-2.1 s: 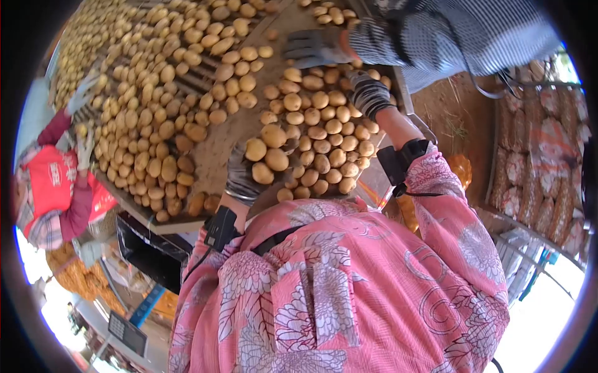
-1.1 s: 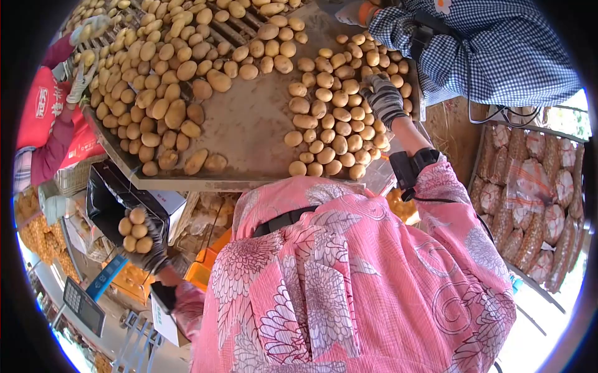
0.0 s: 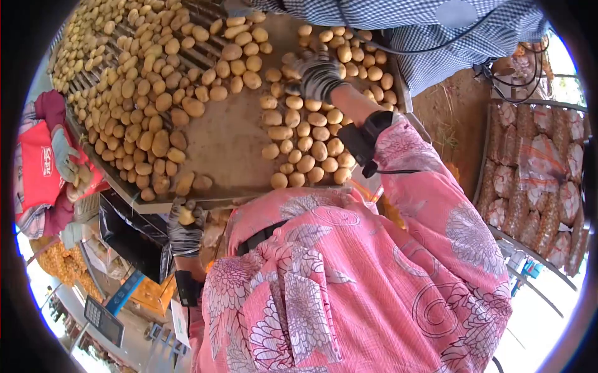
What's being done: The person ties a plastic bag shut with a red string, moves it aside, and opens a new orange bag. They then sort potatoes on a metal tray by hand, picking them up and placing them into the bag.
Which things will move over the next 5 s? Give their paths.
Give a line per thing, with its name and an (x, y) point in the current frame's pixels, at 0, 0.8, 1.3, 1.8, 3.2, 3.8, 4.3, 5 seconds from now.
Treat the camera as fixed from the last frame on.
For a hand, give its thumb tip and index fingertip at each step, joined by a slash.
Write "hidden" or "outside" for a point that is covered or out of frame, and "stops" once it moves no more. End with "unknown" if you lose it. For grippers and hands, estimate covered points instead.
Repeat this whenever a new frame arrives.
handful of potatoes: (186, 216) (191, 207) (191, 204) (191, 203) (250, 152) (239, 150) (223, 163) (247, 149)
pile of potatoes: (313, 126) (341, 101) (333, 103) (332, 115) (339, 125) (331, 124) (343, 105) (340, 122)
left hand: (176, 203)/(183, 198) (183, 191)/(190, 189) (184, 188)/(193, 187) (184, 188)/(192, 185) (246, 132)/(258, 132) (234, 135)/(242, 127) (218, 148)/(226, 142) (242, 135)/(249, 122)
right hand: (291, 88)/(293, 59) (310, 171)/(296, 160) (353, 81)/(356, 70) (352, 126)/(349, 103) (342, 83)/(342, 64) (320, 63)/(334, 48) (272, 133)/(259, 113) (369, 83)/(370, 71)

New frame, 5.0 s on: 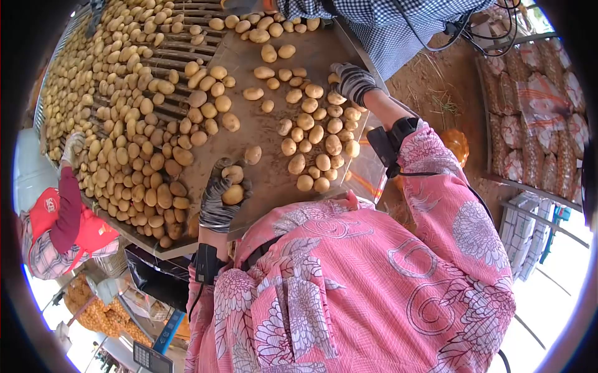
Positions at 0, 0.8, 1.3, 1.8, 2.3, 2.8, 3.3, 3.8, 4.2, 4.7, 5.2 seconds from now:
handful of potatoes: (233, 186) (217, 206) (224, 200) (229, 199) (226, 192) (240, 175) (209, 196) (171, 299) hidden hidden hidden
pile of potatoes: (318, 131) (305, 146) (329, 122) (319, 100) (311, 94) (314, 92) (307, 95) (285, 102) (321, 112) (277, 90) (278, 101)
left hand: (223, 176)/(228, 161) (193, 198)/(212, 191) (199, 191)/(218, 183) (207, 183)/(226, 183) (204, 176)/(224, 175) (217, 156)/(246, 151) (187, 191)/(209, 169) (153, 299)/(156, 291) (254, 172)/(257, 154) (252, 150)/(248, 137) (250, 147)/(243, 132)
right hand: (334, 83)/(332, 70) (261, 101)/(258, 76) (268, 176)/(257, 164) (340, 169)/(336, 158) (314, 145)/(303, 124) (264, 115)/(259, 91) (303, 85)/(307, 81) (299, 92)/(299, 73) (271, 153)/(263, 131) (313, 115)/(311, 87) (286, 71)/(285, 49)

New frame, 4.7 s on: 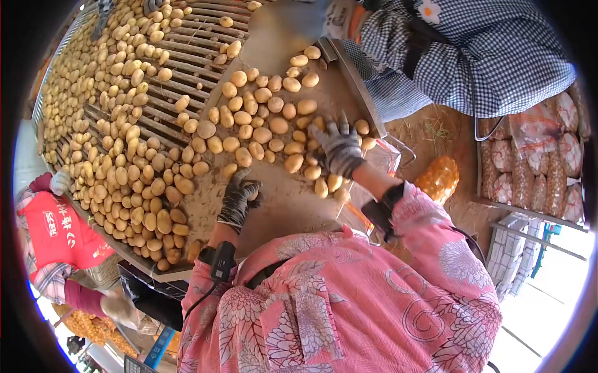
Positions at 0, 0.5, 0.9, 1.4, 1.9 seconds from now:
pile of potatoes: (280, 126) (280, 137) (295, 140) (303, 155) (295, 155)
left hand: (255, 185)/(250, 170) (252, 181)/(246, 166) (242, 133)/(233, 109) (267, 151)/(263, 121) (239, 195)/(227, 178)
right hand: (315, 154)/(314, 126) (290, 108)/(291, 84) (294, 76)/(295, 57) (301, 123)/(293, 100) (287, 107)/(286, 92)

